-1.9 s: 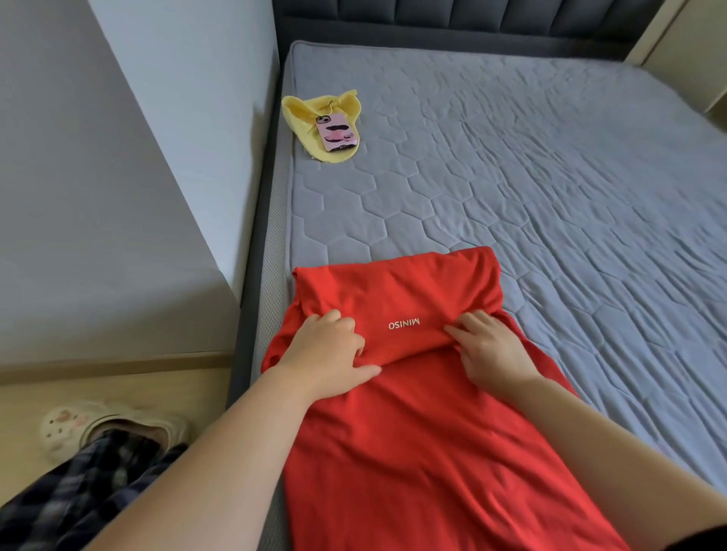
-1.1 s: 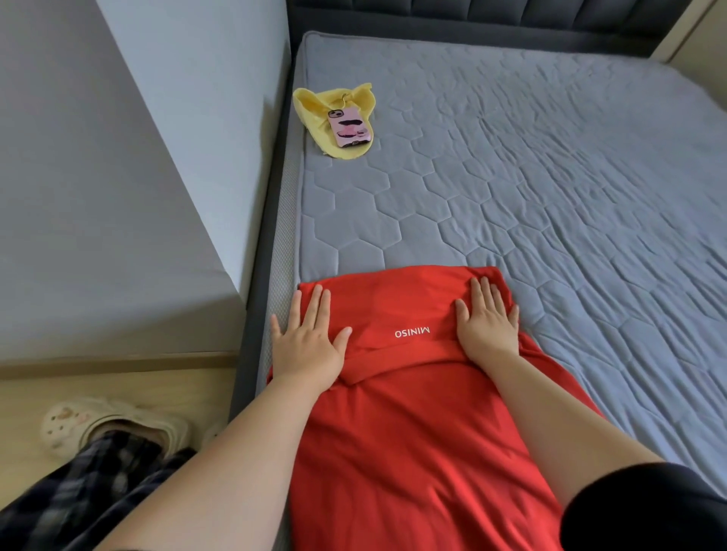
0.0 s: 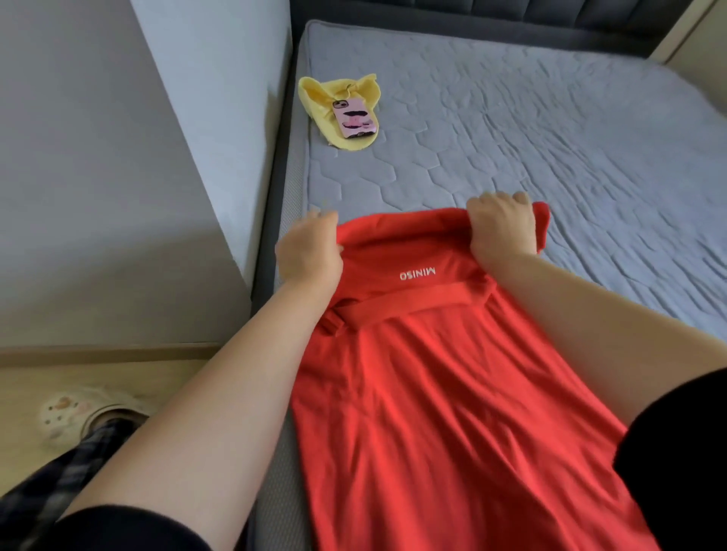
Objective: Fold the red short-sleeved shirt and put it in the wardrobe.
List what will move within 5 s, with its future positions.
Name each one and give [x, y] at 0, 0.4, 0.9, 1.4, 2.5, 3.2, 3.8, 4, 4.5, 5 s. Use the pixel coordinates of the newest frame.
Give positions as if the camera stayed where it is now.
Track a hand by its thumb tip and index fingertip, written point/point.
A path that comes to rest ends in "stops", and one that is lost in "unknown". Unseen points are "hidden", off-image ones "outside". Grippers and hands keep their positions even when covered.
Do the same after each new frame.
red short-sleeved shirt: [443, 375] [460, 420] [467, 465] [453, 456] [451, 427] [431, 336] [426, 356] [428, 356] [427, 356] [432, 363]
left hand: [334, 240]/[326, 224] [349, 312]/[353, 300] [409, 535]/[425, 530] [443, 434]/[430, 372] [468, 541]/[499, 454] [376, 396]/[437, 335] [387, 391]/[387, 350] [384, 380]/[385, 339] [385, 378]/[383, 337] [375, 358]/[372, 316]
right hand: [488, 222]/[480, 215] [529, 262]/[526, 264] [597, 468]/[592, 470] [583, 363]/[587, 359] [542, 377]/[539, 382] [545, 288]/[539, 305] [545, 316]/[552, 307] [568, 306]/[555, 302] [545, 339]/[551, 364] [452, 308]/[469, 272]

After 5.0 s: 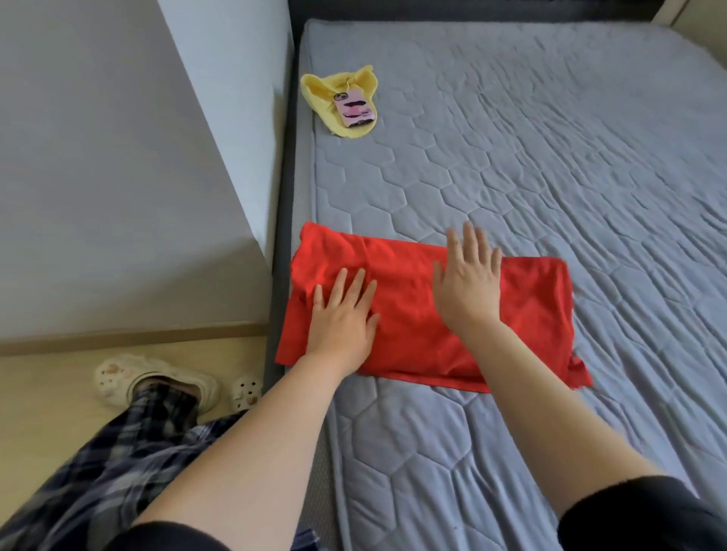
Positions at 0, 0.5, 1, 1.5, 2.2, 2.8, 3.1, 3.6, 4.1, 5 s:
red short-sleeved shirt: [426, 312] [434, 312] [426, 312] [379, 310] [444, 310] [446, 311] [447, 312] [450, 317] [442, 322] [383, 273]
left hand: [376, 311]/[372, 277] [319, 243]/[308, 257] [328, 283]/[318, 294] [264, 270]/[262, 271] [387, 311]/[383, 282] [377, 356]/[407, 315] [401, 371]/[430, 326] [422, 324]/[408, 334] [409, 294]/[396, 263] [333, 283]/[352, 285]
right hand: [440, 263]/[455, 232] [410, 293]/[424, 269] [408, 292]/[421, 267] [381, 256]/[373, 269] [471, 263]/[460, 277] [489, 316]/[489, 302] [507, 324]/[512, 309] [509, 255]/[512, 261] [464, 280]/[476, 261] [380, 247]/[380, 242]

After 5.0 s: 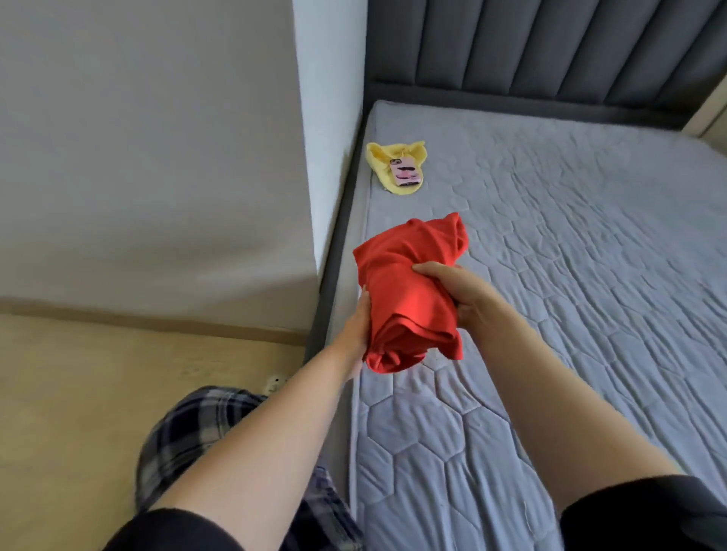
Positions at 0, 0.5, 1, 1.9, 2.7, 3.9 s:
red short-sleeved shirt: [409, 290] outside hidden hidden hidden hidden
right hand: [410, 270]/[410, 269] outside unknown

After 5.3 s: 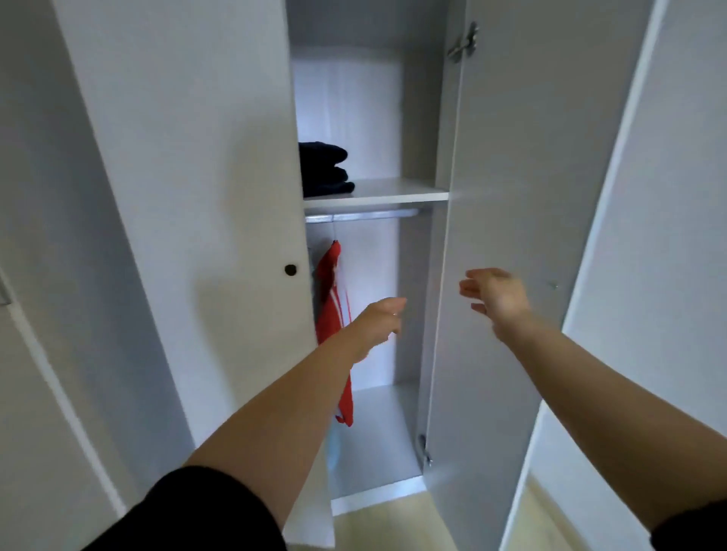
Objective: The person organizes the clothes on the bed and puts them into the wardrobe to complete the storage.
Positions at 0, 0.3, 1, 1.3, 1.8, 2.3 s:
white wardrobe door with black knob: [528, 244] [528, 244] [463, 253] [417, 243] [405, 224] [405, 228]
left hand: [397, 327]/[406, 303] [555, 333]/[547, 303] [453, 326]/[452, 337] [367, 305]/[364, 315] [332, 275]/[292, 252] [328, 271]/[292, 252]
right hand: [472, 277]/[460, 279] [654, 269]/[629, 268] [466, 281]/[463, 289] [379, 278]/[375, 277] [346, 254]/[342, 256] [341, 252]/[340, 253]

